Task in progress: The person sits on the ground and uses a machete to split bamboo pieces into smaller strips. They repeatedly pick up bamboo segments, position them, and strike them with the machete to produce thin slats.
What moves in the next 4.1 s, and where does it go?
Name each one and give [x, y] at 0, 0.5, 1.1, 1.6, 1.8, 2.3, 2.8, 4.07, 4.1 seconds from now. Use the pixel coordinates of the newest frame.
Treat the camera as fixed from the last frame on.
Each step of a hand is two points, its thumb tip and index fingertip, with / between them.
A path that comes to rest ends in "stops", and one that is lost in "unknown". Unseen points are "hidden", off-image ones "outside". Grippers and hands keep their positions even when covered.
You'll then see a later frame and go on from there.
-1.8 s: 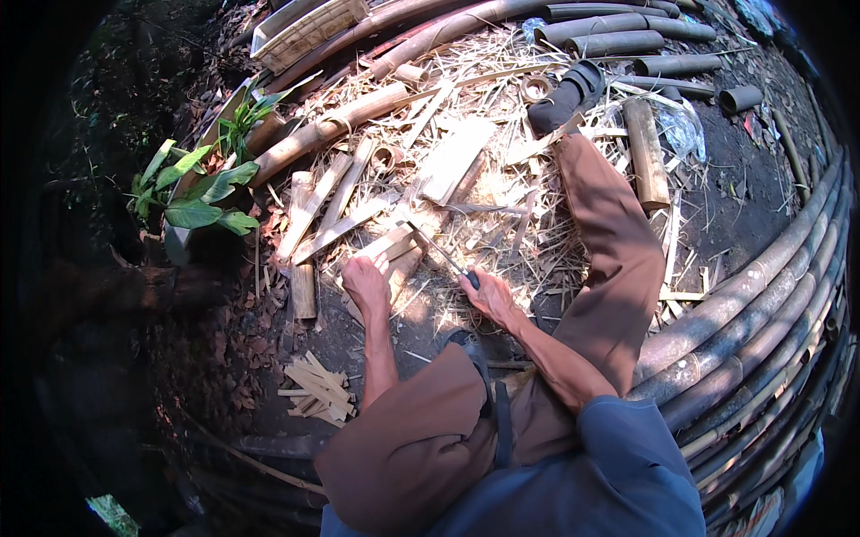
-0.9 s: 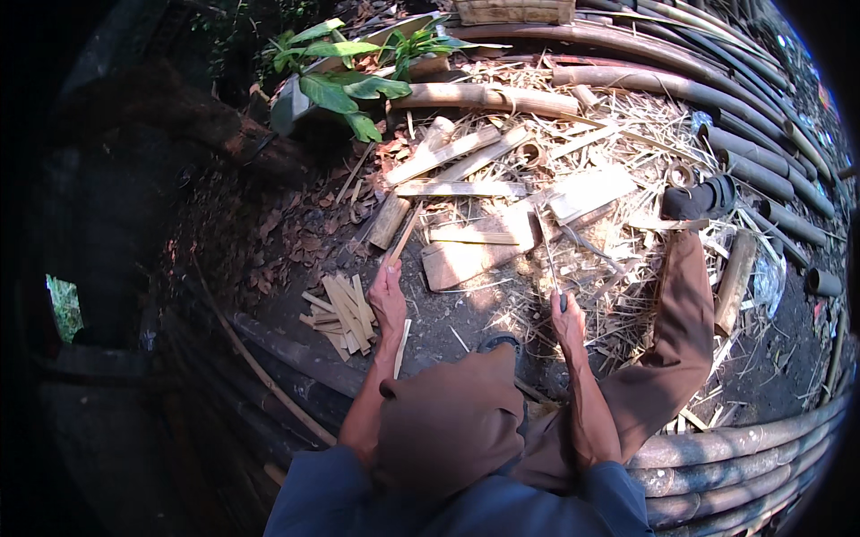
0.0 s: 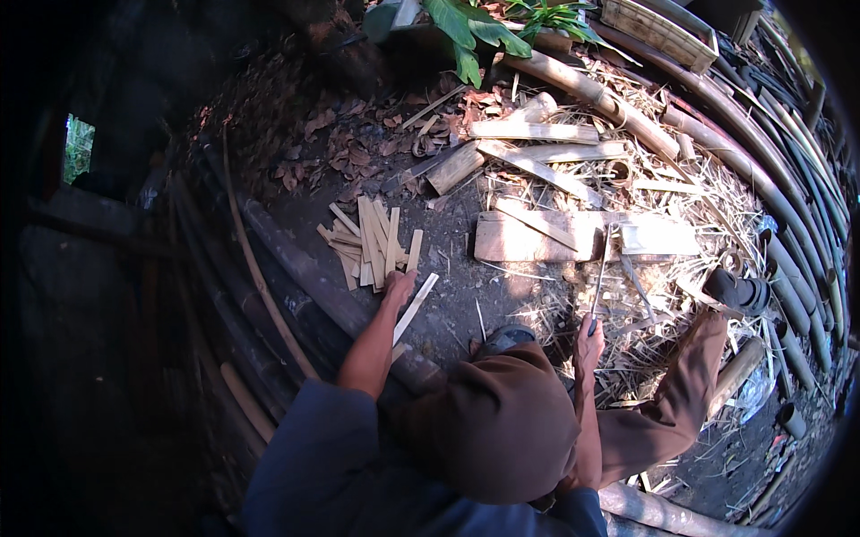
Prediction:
machete: [601, 275] [607, 277] [603, 282] [581, 279] [585, 280] [640, 245] [630, 238] [630, 224] [631, 221]
thin bamboo slat: [414, 254] [407, 238] stops
flat bamboo strip: [535, 224] [535, 224] [539, 227] [557, 228] [565, 226] [591, 240] [604, 252] stops
left hand: [420, 269]/[416, 282] [379, 247]/[374, 253] [513, 203]/[500, 204] [559, 216]/[554, 219] [570, 217]/[569, 200] [612, 244]/[614, 239] [605, 261]/[619, 239] stops
right hand: [593, 316]/[590, 326] [595, 316]/[591, 325] [590, 321]/[585, 332] [571, 311]/[571, 318] [578, 314]/[576, 325] [614, 305]/[635, 276] [626, 279]/[608, 291] [617, 273]/[623, 255] [618, 273]/[624, 254]

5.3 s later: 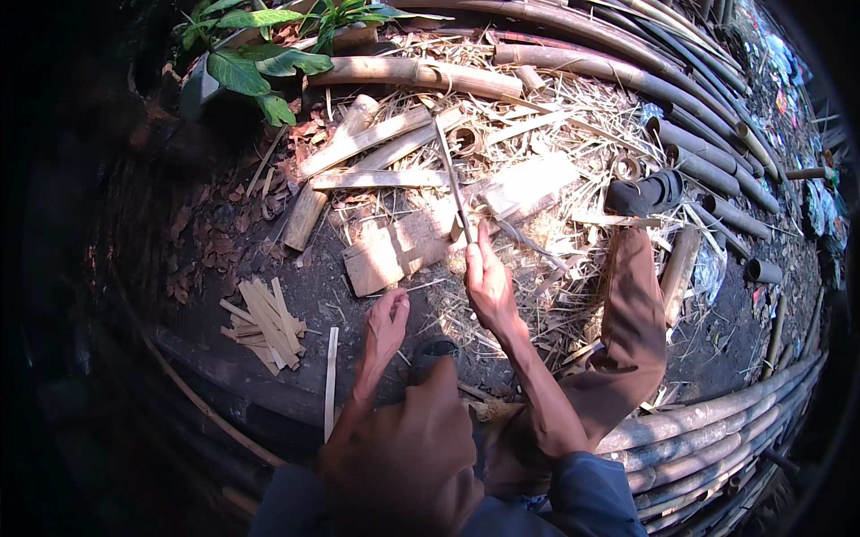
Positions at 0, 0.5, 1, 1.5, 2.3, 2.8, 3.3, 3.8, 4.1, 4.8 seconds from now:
machete: [456, 191] [455, 179] [455, 222] [449, 238] [451, 242] [449, 245] [460, 239] [554, 254] [530, 255] [447, 261]
flat bamboo strip: [464, 219] [470, 199] [470, 226] [459, 221] [454, 208] [455, 206] [445, 208] [425, 198] stops
thin bamboo slat: hidden hidden hidden hidden hidden hidden [535, 230] [533, 227] [498, 235] [446, 236]
left hand: [403, 304]/[401, 292] [399, 307]/[401, 299] [389, 307]/[392, 302] [393, 229]/[409, 249] [361, 244]/[379, 253] [464, 210]/[451, 170] [421, 180]/[418, 147] [499, 243]/[503, 230] [461, 245]/[463, 242] [401, 233]/[400, 228]
right hand: [473, 250]/[490, 220] [465, 246]/[470, 232] [464, 266]/[462, 268] [457, 272]/[457, 283] [456, 277]/[463, 284] [456, 280]/[464, 288] [463, 276]/[467, 286] [542, 302]/[539, 306] [522, 304]/[526, 308] [453, 312]/[463, 313]

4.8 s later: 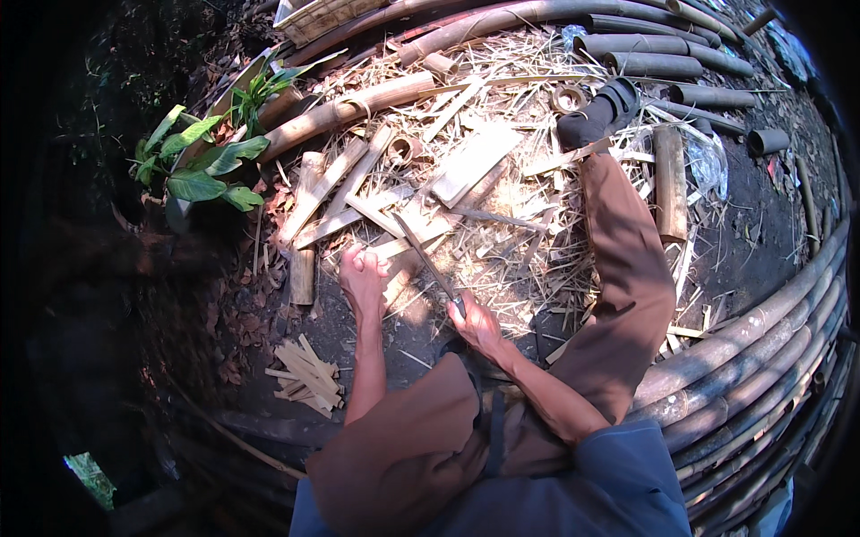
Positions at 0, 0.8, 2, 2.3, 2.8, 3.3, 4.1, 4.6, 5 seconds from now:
machete: [427, 262] [425, 258] [447, 255] [446, 248] [444, 254] [456, 256] [410, 268] [444, 262] [434, 268]
thin bamboo slat: [410, 240] [412, 236] [489, 260] [505, 265] [504, 265] [383, 243] [397, 245] [394, 243] [389, 254]
left hand: [370, 254]/[370, 250] [378, 247]/[380, 249] [408, 225]/[413, 222] [419, 260]/[412, 251] [460, 272]/[447, 280] [354, 250]/[349, 265] [364, 245]/[372, 243] [366, 238]/[374, 241] [363, 253]/[369, 251]
right hand: [449, 306]/[462, 303] [458, 298]/[470, 298] [467, 290]/[474, 299] [464, 288]/[469, 301] [464, 292]/[473, 299] [470, 295]/[476, 311] [447, 300]/[458, 304] [456, 295]/[468, 305] [452, 306]/[463, 308]

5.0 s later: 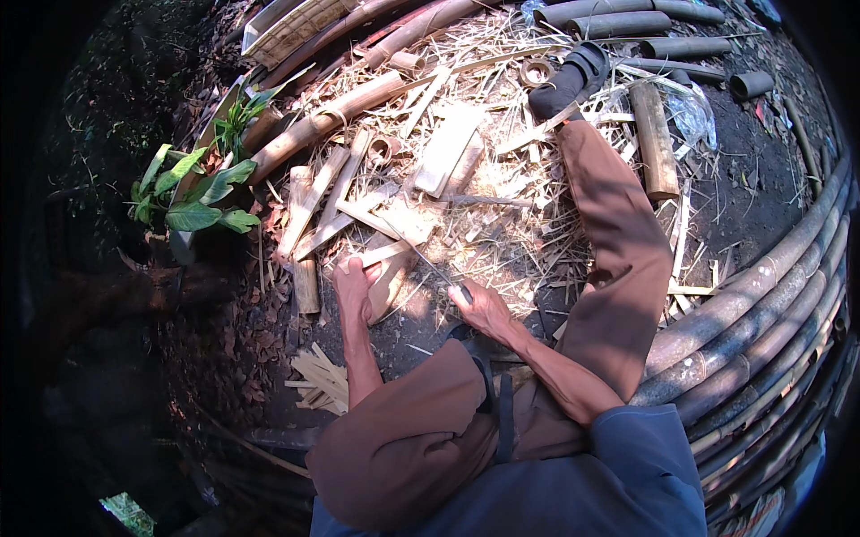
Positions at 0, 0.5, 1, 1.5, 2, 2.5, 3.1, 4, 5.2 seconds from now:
machete: [426, 260] [441, 257] [441, 255] [446, 238] [454, 249] [463, 242] [460, 248] [392, 203] [382, 207]
flat bamboo strip: [368, 219] [368, 219] [368, 219] [368, 219] [368, 219] [368, 219] [353, 217] [386, 232] [396, 225]
thin bamboo slat: [380, 254] [391, 251] [384, 253] [448, 282] [329, 337] [328, 365] stops
left hand: [355, 256]/[361, 254] [365, 257]/[372, 251] [357, 263]/[365, 258] [412, 306]/[425, 294] [342, 365]/[342, 354] [366, 304]/[352, 301] [370, 225]/[368, 220] [370, 230]/[395, 235] [388, 223]/[407, 230]
right hand: [448, 295]/[461, 296] [457, 287]/[467, 291] [467, 285]/[480, 291] [481, 243]/[467, 251] [483, 270]/[485, 272] [499, 286]/[508, 267] [485, 297]/[495, 284] [420, 235]/[417, 237] [410, 237]/[410, 248]

